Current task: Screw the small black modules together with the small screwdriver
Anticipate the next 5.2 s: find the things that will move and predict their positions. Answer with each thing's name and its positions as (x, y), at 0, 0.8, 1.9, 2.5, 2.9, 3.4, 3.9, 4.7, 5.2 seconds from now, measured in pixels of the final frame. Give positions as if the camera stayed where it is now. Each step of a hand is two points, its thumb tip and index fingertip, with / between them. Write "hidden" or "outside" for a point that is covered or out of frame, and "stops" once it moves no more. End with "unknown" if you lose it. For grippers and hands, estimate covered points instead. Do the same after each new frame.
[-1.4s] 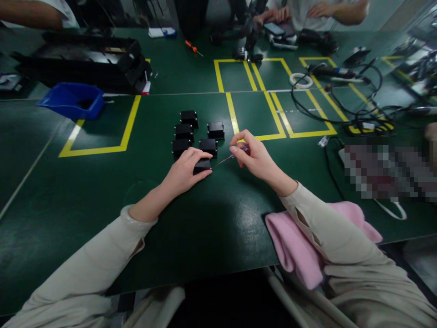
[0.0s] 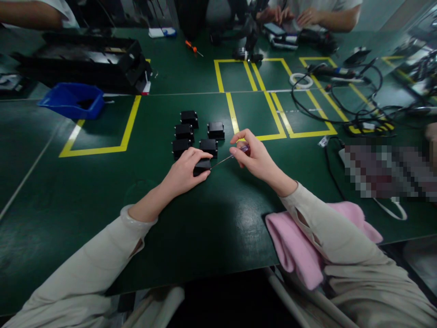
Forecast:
left hand: (208, 170)/(211, 158) (208, 170)/(212, 158) (208, 170)/(212, 158) (208, 171)/(211, 158) (208, 170)/(211, 158) (208, 171)/(211, 158) (211, 171)/(215, 158) (216, 174)/(219, 160) (216, 173)/(215, 169)
right hand: (230, 150)/(233, 146) (230, 151)/(233, 148) (229, 150)/(234, 148) (230, 150)/(233, 146) (231, 150)/(233, 145) (230, 148)/(234, 147) (227, 148)/(238, 152) (230, 154)/(226, 151) (228, 158)/(223, 154)

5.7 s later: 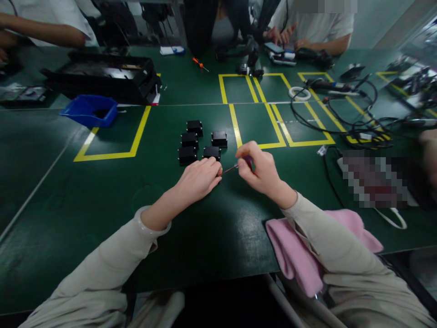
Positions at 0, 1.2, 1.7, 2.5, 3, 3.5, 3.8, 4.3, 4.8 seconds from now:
small purple-handled screwdriver: (237, 166) (236, 153) (236, 153) (236, 154) (236, 153) (236, 152) (236, 149) (239, 151) (236, 137)
left hand: (219, 178)/(217, 177) (131, 174)/(126, 178) unknown
right hand: (238, 160)/(236, 159) (240, 146)/(239, 150) (241, 146)/(239, 150) (241, 146)/(239, 151) (242, 144)/(239, 150) (239, 144)/(239, 149) (238, 145)/(236, 147) (244, 135)/(241, 145) (244, 116)/(239, 130)

